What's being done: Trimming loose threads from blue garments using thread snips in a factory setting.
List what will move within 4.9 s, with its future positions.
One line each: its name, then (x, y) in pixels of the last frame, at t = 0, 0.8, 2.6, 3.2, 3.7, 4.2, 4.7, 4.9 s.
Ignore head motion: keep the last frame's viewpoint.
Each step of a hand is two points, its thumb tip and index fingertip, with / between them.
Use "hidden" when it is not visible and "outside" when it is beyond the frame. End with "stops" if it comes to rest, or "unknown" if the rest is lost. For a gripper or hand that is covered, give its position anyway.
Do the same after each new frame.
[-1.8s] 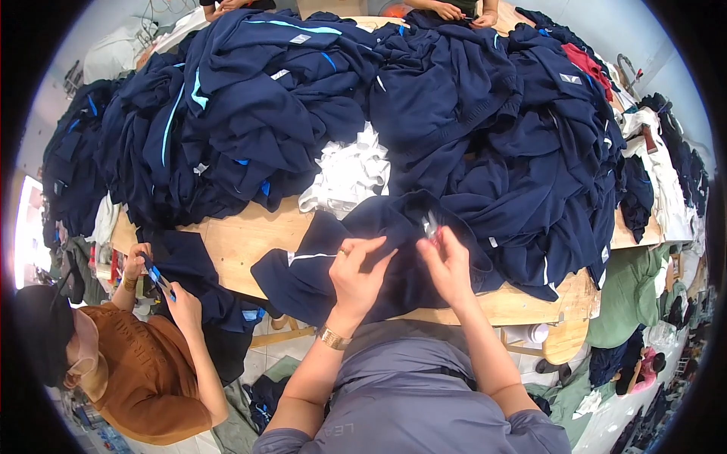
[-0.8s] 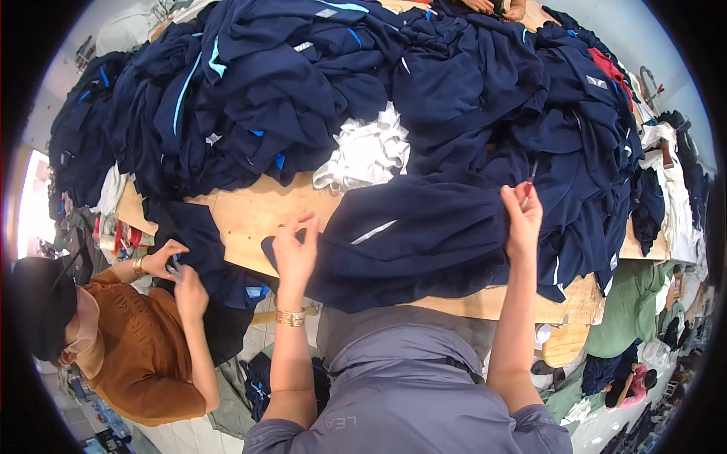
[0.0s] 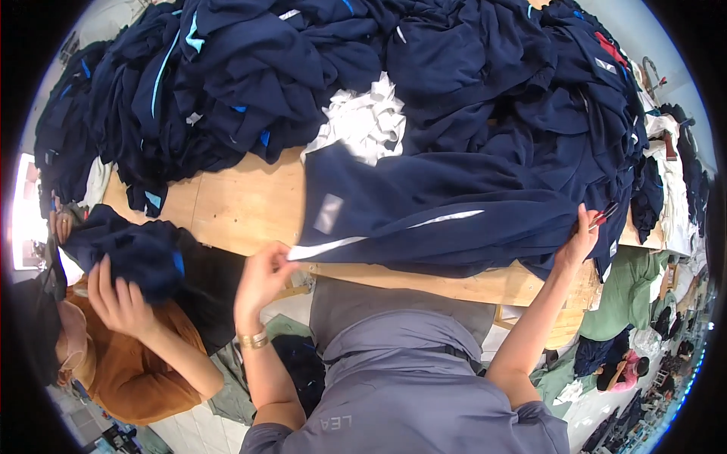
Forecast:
red thread snips: (600, 218) hidden (608, 258) (504, 221) (502, 235) (425, 277) (393, 244) (406, 236)
navy shorts with white stripe: (437, 216) (437, 216) (252, 32) stops
navy shorts with light blue stripe: hidden hidden (425, 219) (404, 231) (380, 217) (345, 232) (335, 224) (337, 224)
left hand: (294, 267)/(289, 260) (468, 274)/(475, 213) (228, 221)/(223, 206) (401, 175)/(395, 157) (271, 164)/(257, 154) (334, 249)/(341, 265) (336, 239)/(355, 242) (358, 222)/(374, 228)
right hand: (582, 206)/(586, 220) (587, 265)/(596, 262) (598, 234)/(593, 254) (493, 226)/(506, 228) (486, 199)/(507, 217) (421, 269)/(436, 272) (383, 252)/(394, 249) (409, 227)/(428, 237)

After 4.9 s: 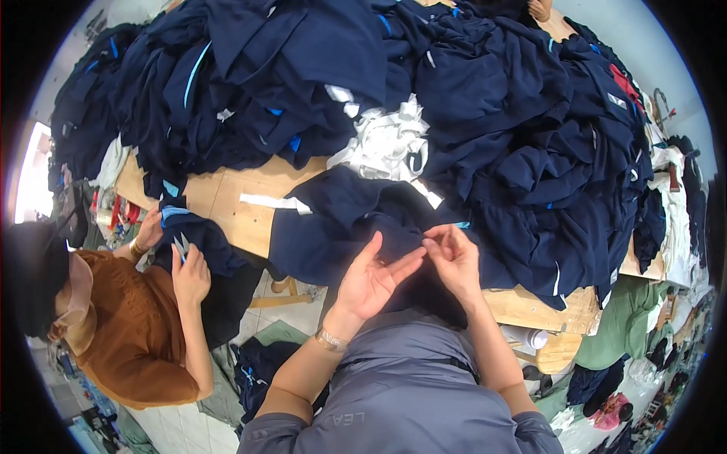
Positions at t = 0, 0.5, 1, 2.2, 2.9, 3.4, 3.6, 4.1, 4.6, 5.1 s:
red thread snips: (421, 252) (469, 224) (452, 232) (435, 241) (434, 242) (402, 295) (429, 296) (437, 245) stops
navy shorts with light blue stripe: (358, 235) (382, 233) stops
left hand: (378, 235)/(393, 241) (395, 243)/(410, 262) (386, 224)/(407, 220) (395, 234)/(416, 234) (395, 240)/(415, 245) (385, 233)/(416, 232) (380, 228)/(411, 225) (381, 234)/(415, 233) stops
right hand: (425, 244)/(442, 254) (429, 236)/(449, 249) (442, 243)/(454, 249) (427, 251)/(452, 250) (430, 251)/(453, 251) (389, 295)/(403, 287) (405, 309)/(416, 287) (427, 253)/(450, 251) stops

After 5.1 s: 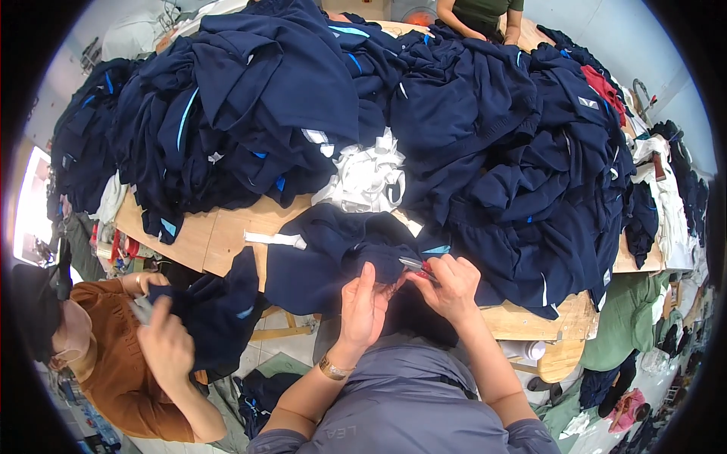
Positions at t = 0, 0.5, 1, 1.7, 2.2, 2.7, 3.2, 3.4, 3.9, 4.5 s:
red thread snips: (418, 267) (417, 266) (414, 266) (418, 267) (411, 272) (416, 268) (411, 270) (410, 269) (392, 291) (405, 274)
left hand: (361, 265)/(394, 261) (358, 264)/(392, 260) (363, 270)/(392, 269) (370, 275)/(391, 276) (367, 273)/(382, 290) (365, 271)/(391, 271) unknown
right hand: (409, 277)/(430, 270) (406, 277)/(429, 271) (405, 277)/(429, 273) (404, 277)/(429, 275) (400, 284)/(424, 274) (403, 281)/(426, 274) (400, 281)/(424, 277) (400, 280)/(424, 275) (377, 292)/(386, 288) (396, 286)/(419, 279)

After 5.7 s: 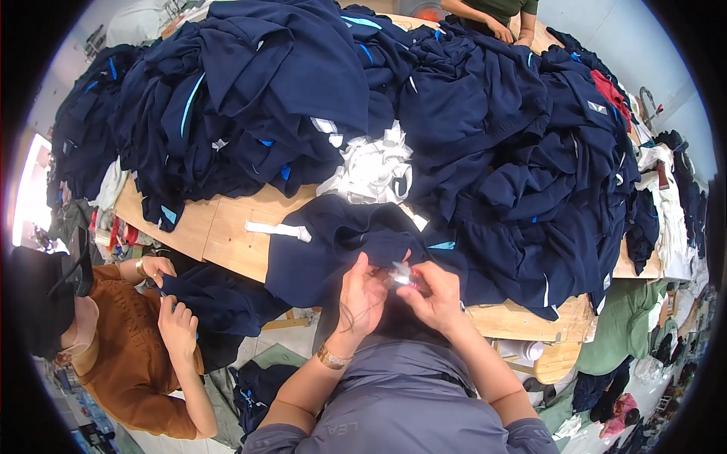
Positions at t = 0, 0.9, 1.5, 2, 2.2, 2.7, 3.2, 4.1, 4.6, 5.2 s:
red thread snips: (407, 278) (404, 271) (415, 265) (414, 269) (412, 270) (416, 269) (410, 271) (426, 242) (431, 236) (427, 250)
left hand: (357, 253)/(393, 246) (362, 257)/(398, 252) (356, 252)/(391, 247) (361, 253)/(395, 249) (362, 253)/(397, 250) (361, 252)/(394, 246) (359, 252)/(393, 252) (379, 261)/(399, 258) stops
right hand: (392, 293)/(409, 276) (395, 285)/(419, 272) (401, 280)/(425, 274) (402, 281)/(426, 277) (400, 282)/(425, 276) (401, 284)/(427, 275) (398, 282)/(424, 276) (406, 250)/(414, 251) (411, 246)/(409, 241) (405, 257)/(411, 257)

